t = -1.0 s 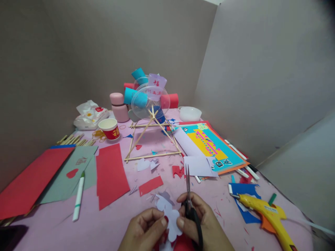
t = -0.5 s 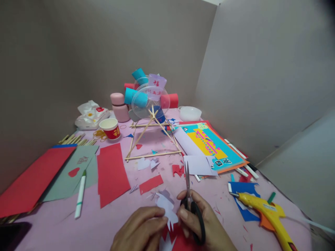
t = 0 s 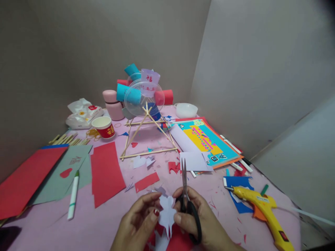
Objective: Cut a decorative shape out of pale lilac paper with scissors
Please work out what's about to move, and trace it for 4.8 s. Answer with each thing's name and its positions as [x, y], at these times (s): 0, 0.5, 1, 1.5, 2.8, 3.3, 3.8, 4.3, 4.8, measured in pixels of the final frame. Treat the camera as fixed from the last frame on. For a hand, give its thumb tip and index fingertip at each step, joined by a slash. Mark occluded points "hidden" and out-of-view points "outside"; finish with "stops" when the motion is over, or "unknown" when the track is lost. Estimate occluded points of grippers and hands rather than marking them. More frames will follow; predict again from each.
black-handled scissors: [186, 197] [179, 201] [186, 198] [183, 208] [171, 208] [168, 215] stops
pale lilac paper cutout: [167, 213] [166, 220] [157, 213] [159, 208] [153, 203] stops
left hand: [159, 209]/[161, 198] [170, 223]/[174, 211] [166, 216]/[160, 226] [163, 208]/[161, 222] [158, 203]/[161, 205] unknown
right hand: [173, 220]/[174, 200] [173, 227]/[169, 203] [170, 223]/[173, 197] [170, 234]/[169, 206] [166, 243]/[161, 211] [170, 247]/[160, 213] [170, 246]/[160, 216] [174, 247]/[162, 214] [172, 248]/[162, 214]

